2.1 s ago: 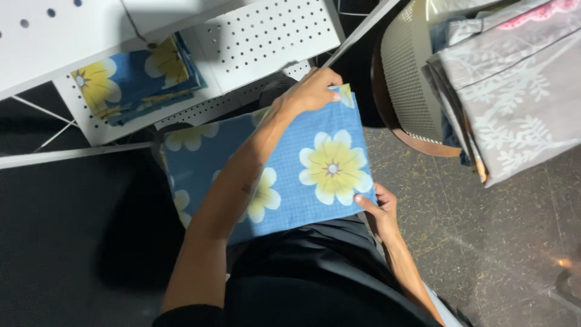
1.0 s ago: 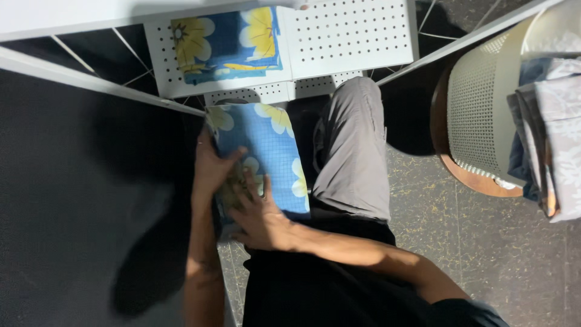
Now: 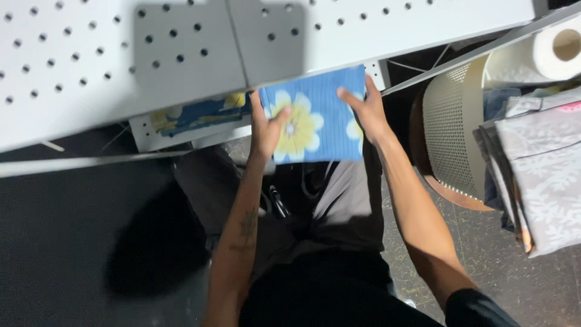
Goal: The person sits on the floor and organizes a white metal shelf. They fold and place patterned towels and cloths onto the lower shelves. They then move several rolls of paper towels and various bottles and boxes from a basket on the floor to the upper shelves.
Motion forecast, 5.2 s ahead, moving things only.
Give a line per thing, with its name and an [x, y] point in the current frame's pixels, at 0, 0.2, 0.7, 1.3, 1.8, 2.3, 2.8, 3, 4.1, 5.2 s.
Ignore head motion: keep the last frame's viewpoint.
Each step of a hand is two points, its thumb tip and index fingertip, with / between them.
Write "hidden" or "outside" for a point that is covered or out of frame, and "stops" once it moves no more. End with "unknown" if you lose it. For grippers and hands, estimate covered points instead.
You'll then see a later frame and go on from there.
blue cloth with yellow flowers: [313, 116] [316, 105] hidden hidden [316, 70] stops
grey cloth with leaf and butterfly print: [540, 177] [540, 177] [540, 177] [540, 177] [540, 177] outside outside [560, 169] [287, 216] [278, 208]
left hand: [295, 105]/[256, 81] [257, 55]/[262, 37] [229, 86]/[245, 58] [326, 105]/[332, 92] [492, 191]/[523, 181] [503, 186]/[561, 183] [549, 243]/outside [471, 161]/[488, 116] [235, 228]/[230, 218] [234, 256]/[222, 237]
right hand: [333, 92]/[351, 74] [347, 34]/[348, 35] [354, 42]/[350, 60] [329, 94]/[329, 77] [567, 255]/[570, 245] outside outside [528, 243]/[557, 192] [333, 194]/[338, 208] [373, 208]/[373, 201]

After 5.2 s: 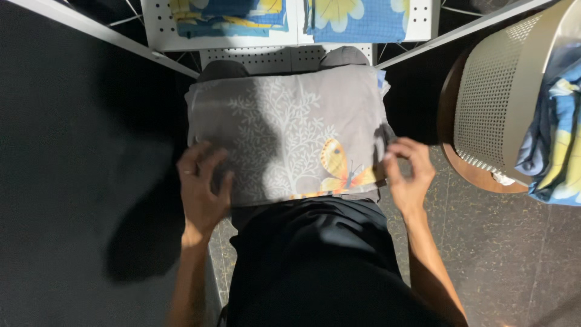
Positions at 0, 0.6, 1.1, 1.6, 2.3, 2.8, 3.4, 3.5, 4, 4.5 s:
grey cloth with leaf and butterfly print: [289, 136] [289, 131] [289, 127] [293, 136] [303, 132] [308, 131] [295, 131] [294, 132] [289, 135] [289, 138]
left hand: [233, 178]/[224, 153] [223, 172]/[225, 168] [196, 147]/[200, 144] [209, 198]/[210, 209] [236, 206]/[239, 189] [235, 204]/[235, 200] [220, 198]/[224, 206] [218, 196]/[223, 200] [213, 203]/[219, 205] [217, 205]/[213, 209]
right hand: [384, 158]/[388, 150] [362, 169]/[363, 165] [406, 133]/[403, 132] [384, 184]/[387, 187] [351, 191]/[353, 182] [365, 191]/[366, 190] [370, 191]/[374, 196] [373, 189]/[376, 195] [362, 191]/[361, 191] [349, 188]/[356, 191]

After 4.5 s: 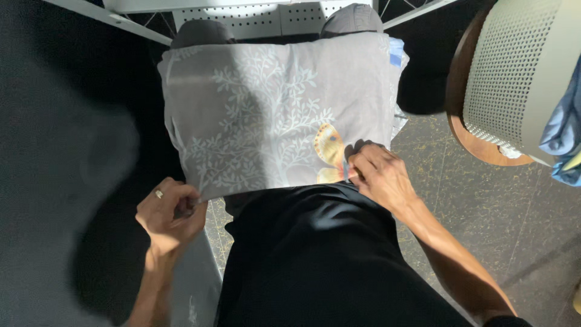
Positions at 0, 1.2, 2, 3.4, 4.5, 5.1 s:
grey cloth with leaf and butterfly print: [281, 116] [286, 110] [322, 115] [332, 101] [314, 104] [307, 103]
left hand: [204, 197]/[199, 202] [329, 140]/[347, 137] [385, 85]/[398, 90] [381, 74]/[391, 86] [384, 50]/[381, 67] [388, 58]/[380, 49]
right hand: [349, 170]/[357, 172] [375, 154]/[388, 139] [398, 130]/[400, 121] [405, 154]/[387, 126] [387, 153]/[386, 155] [378, 151]/[381, 156]

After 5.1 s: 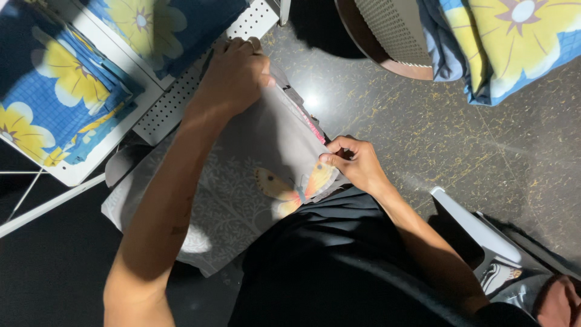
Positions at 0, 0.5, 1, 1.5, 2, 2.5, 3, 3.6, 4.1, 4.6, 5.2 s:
grey cloth with leaf and butterfly print: [227, 173] [212, 176] [225, 181] [232, 180] [226, 190] [215, 203] [220, 195] [225, 189] [208, 203] [223, 191] [217, 199]
left hand: [270, 85]/[258, 83] [289, 104]/[286, 84] [225, 164]/[206, 142] [173, 239]/[148, 244] [187, 244]/[169, 242] [192, 258]/[186, 259] [184, 261]/[199, 258] [185, 256]/[178, 256] [186, 211]/[160, 195] [144, 211]/[120, 189] [245, 213]/[239, 175]
right hand: [321, 162]/[327, 164] [289, 171]/[285, 133] [303, 164]/[297, 130] [305, 165]/[297, 134] [149, 232]/[132, 254] [161, 255]/[161, 249] [147, 244]/[146, 236] [144, 237]/[148, 224] [197, 154]/[188, 138] [270, 132]/[286, 81] [271, 209]/[266, 179]

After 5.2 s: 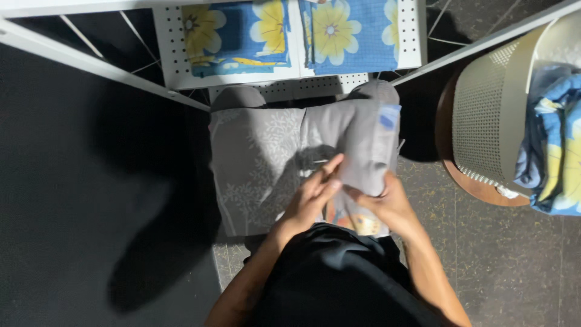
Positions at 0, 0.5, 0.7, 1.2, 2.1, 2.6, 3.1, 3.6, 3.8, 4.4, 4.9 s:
grey cloth with leaf and butterfly print: [304, 168] [253, 169] [255, 173] [301, 147] [347, 66] [357, 60] [366, 29] stops
blue cloth with yellow flowers: [558, 150] [558, 150] [558, 150] [558, 150] [558, 150] [558, 150] [558, 150] outside outside outside [409, 149]
left hand: [336, 187]/[340, 160] [243, 187]/[213, 162] [241, 188]/[192, 165] [283, 167]/[258, 148] outside [366, 18]/[362, 27] [523, 149]/[556, 138] [563, 140]/outside outside outside [413, 163]/[406, 120]
right hand: [343, 201]/[352, 177] [258, 224]/[248, 216] [299, 185]/[305, 160] [328, 168]/[332, 145] [364, 45]/[383, 33] [376, 33]/[381, 29] [560, 197]/[568, 187] outside outside outside [425, 202]/[428, 165]

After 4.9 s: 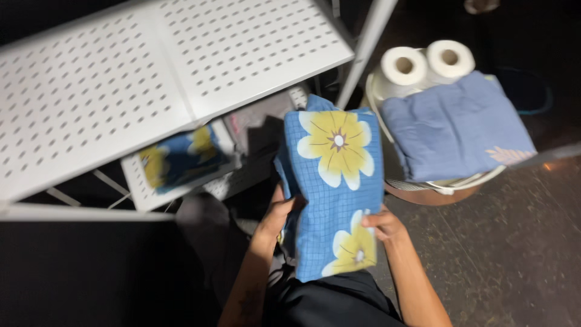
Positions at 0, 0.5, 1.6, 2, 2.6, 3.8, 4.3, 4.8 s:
blue cloth with yellow flowers: [331, 191] [242, 224] [257, 231] [262, 224] [264, 223] [265, 226] [257, 233] [265, 232]
left hand: [314, 200]/[303, 172] [239, 251]/[211, 237] [184, 265]/[180, 265] [203, 284]/[196, 273] [206, 283]/[201, 280] [224, 208]/[214, 185] [220, 267]/[220, 232] [210, 217]/[212, 205]
right hand: [361, 227]/[351, 197] [278, 230]/[276, 220] [317, 204]/[317, 186] [199, 272]/[180, 249] [209, 246]/[192, 251] [299, 180]/[297, 161] [334, 206]/[323, 202] [312, 196]/[313, 176]

